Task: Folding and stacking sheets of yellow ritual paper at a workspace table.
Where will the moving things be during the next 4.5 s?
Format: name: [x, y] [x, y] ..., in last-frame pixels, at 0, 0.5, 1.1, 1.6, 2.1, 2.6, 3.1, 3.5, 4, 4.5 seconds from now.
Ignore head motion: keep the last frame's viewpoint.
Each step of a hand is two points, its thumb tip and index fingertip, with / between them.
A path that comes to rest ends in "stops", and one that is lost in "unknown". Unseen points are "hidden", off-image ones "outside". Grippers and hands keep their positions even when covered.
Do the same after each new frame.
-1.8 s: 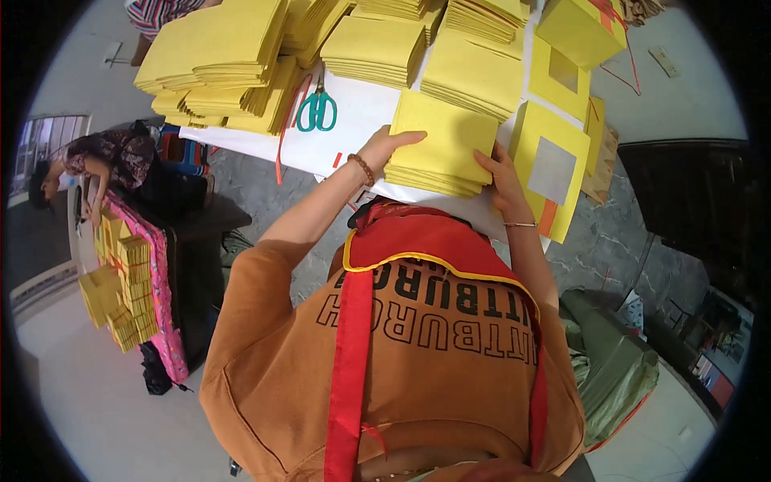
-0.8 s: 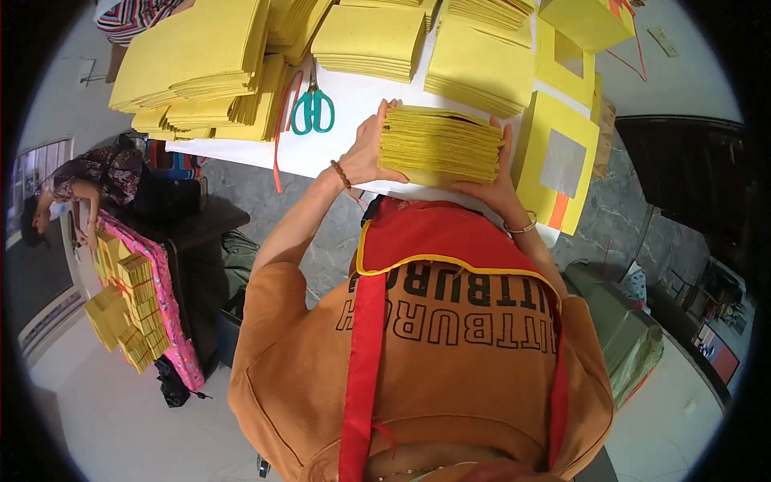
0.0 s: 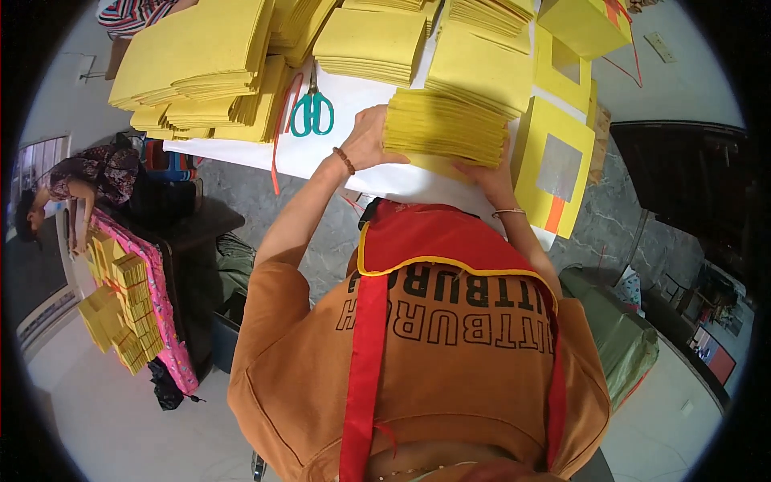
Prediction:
stack of folded yellow papers: [446, 129] [436, 114] [440, 122] [430, 132] [430, 124] [438, 120] [437, 119] [429, 112] [427, 127] [423, 135]
left hand: [403, 167]/[402, 106] [383, 173]/[352, 88] [423, 168]/[362, 82] [415, 168]/[379, 91] [416, 174]/[379, 92] [416, 159]/[386, 91] [421, 168]/[387, 80] [418, 156]/[382, 78] [403, 163]/[423, 74] [395, 158]/[376, 72]
right hand: [454, 165]/[496, 116] [461, 154]/[456, 127] [448, 180]/[454, 112] [435, 187]/[450, 111] [431, 186]/[443, 120] [436, 169]/[451, 111] [435, 160]/[443, 115] [431, 151]/[439, 104] [428, 160]/[441, 101] [442, 170]/[489, 105]

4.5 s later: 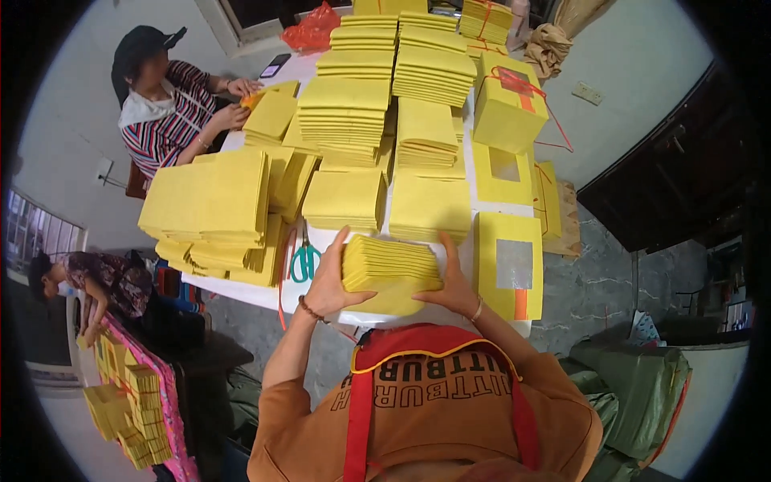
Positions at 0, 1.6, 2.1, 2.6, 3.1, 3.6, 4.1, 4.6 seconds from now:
stack of folded yellow papers: [390, 271] [413, 265] [407, 269] [406, 271] [403, 273] [401, 274] [406, 271] [409, 276]
left hand: [372, 293]/[347, 228] [355, 246]/[371, 234] [371, 268]/[366, 244] [376, 262]/[363, 246] [372, 265]/[359, 247] [372, 267]/[366, 249] [393, 289]/[388, 262] [378, 298]/[394, 279]
right hand: [413, 296]/[439, 234] [443, 266]/[417, 266] [434, 269]/[408, 273] [431, 270]/[405, 277] [429, 270]/[402, 279] [427, 269]/[400, 276] [430, 267]/[408, 270] [431, 262]/[419, 264]

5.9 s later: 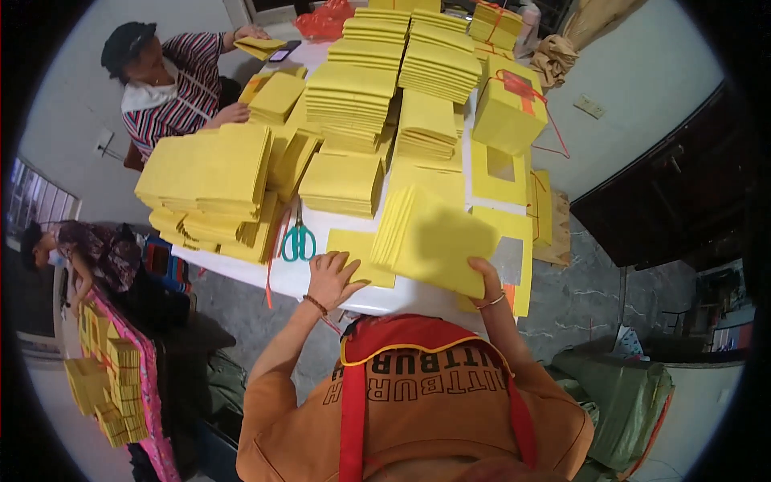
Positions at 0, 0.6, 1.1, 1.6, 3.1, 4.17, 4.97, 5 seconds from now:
stack of folded yellow papers: [434, 241] [402, 265] [406, 244] [457, 98] [429, 110] stops
left hand: [361, 283]/[360, 258] [381, 296]/[345, 231] [386, 270]/[358, 212] [410, 45]/[424, 66] [361, 92]/[355, 83] [399, 74]/[385, 58] [406, 105]/[412, 82] [404, 105]/[411, 85]
right hand: [472, 260]/[454, 251] [420, 289]/[433, 240] [432, 265]/[443, 226] [492, 97]/[473, 103] [454, 97]/[442, 109] [488, 80]/[452, 87] [482, 79]/[454, 83] [482, 79]/[454, 83]

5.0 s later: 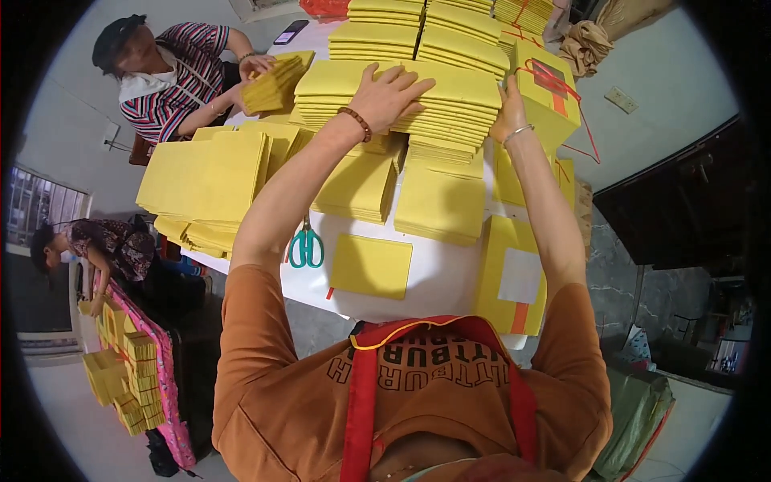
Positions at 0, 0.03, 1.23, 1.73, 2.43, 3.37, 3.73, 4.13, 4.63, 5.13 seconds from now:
left hand: [423, 104]/[430, 78] [420, 104]/[429, 80] [471, 279]/[459, 255] [481, 281]/[467, 258] [495, 326]/[501, 315] [492, 303]/[488, 302] [493, 301]/[491, 300] [499, 319]/[512, 312] [488, 330]/[511, 314] [501, 312]/[503, 303]
right hand: [512, 74]/[479, 75] [511, 73]/[479, 75] [577, 239]/[572, 227] [540, 284]/[537, 266] [525, 304]/[525, 298] [538, 304]/[526, 292] [523, 311]/[525, 293] [527, 305]/[524, 294] [529, 305]/[524, 298] [529, 304]/[527, 292]

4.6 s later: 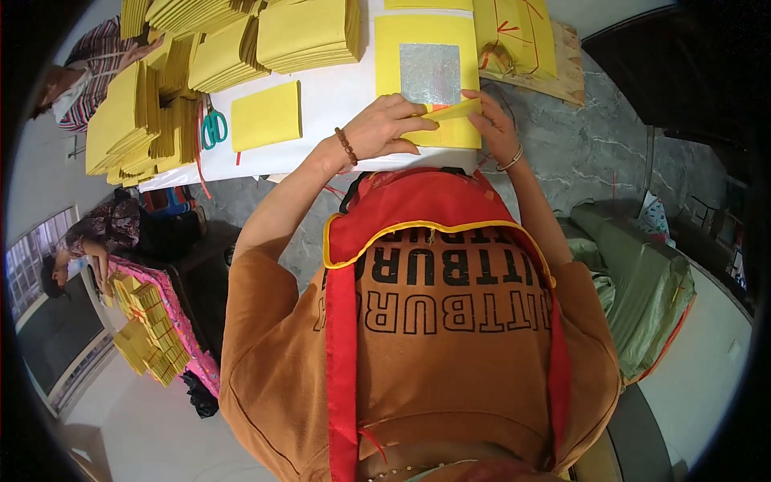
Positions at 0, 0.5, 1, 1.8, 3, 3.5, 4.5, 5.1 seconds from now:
yellow paper sheet with silver foil: [428, 74] [428, 70] [430, 110] [422, 94] [424, 89] [410, 92] [269, 116] [261, 114]
yellow paper sheet with silver foil: hidden hidden [421, 46] [421, 46] [421, 46] [421, 46] [421, 46] [427, 80]
left hand: [412, 152]/[435, 125] [418, 124]/[418, 112] [376, 110]/[396, 97] [379, 104]/[370, 119] [446, 138]/[446, 97] [423, 116]/[435, 88] [278, 140]/[285, 109] [420, 144]/[424, 129]
right hand: [470, 117]/[463, 111] [471, 117]/[464, 103] [464, 118]/[464, 103] [458, 111]/[466, 87] [445, 159]/[446, 120] [494, 93]/[486, 82] [476, 114]/[475, 100] [464, 117]/[462, 107]

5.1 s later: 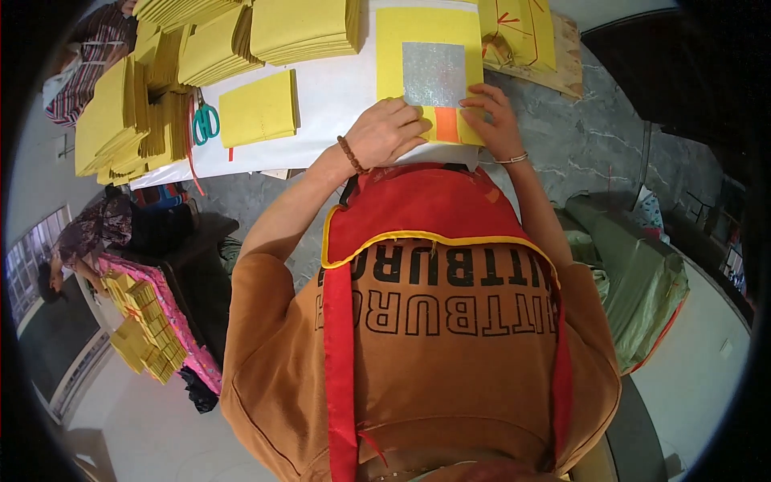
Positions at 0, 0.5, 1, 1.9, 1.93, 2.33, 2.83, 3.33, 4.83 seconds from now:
yellow paper sheet with silver foil: [431, 76] [431, 74] [431, 72] [430, 100] [434, 97] [426, 83] [427, 83] [429, 81] [252, 109]
left hand: [422, 141]/[426, 126] [419, 124]/[418, 122] [417, 120]/[418, 120] [387, 124]/[392, 114] [387, 118]/[388, 108] [391, 89]/[384, 91] [437, 130]/[442, 85] [435, 124]/[442, 89] [292, 127]/[297, 90]
right hand: [466, 114]/[465, 103] [471, 103]/[463, 100] [478, 108]/[468, 104] [463, 137]/[459, 120] [461, 136]/[458, 119] [460, 102]/[466, 77] [460, 101]/[467, 78] [449, 144]/[453, 110] [463, 119]/[463, 108]

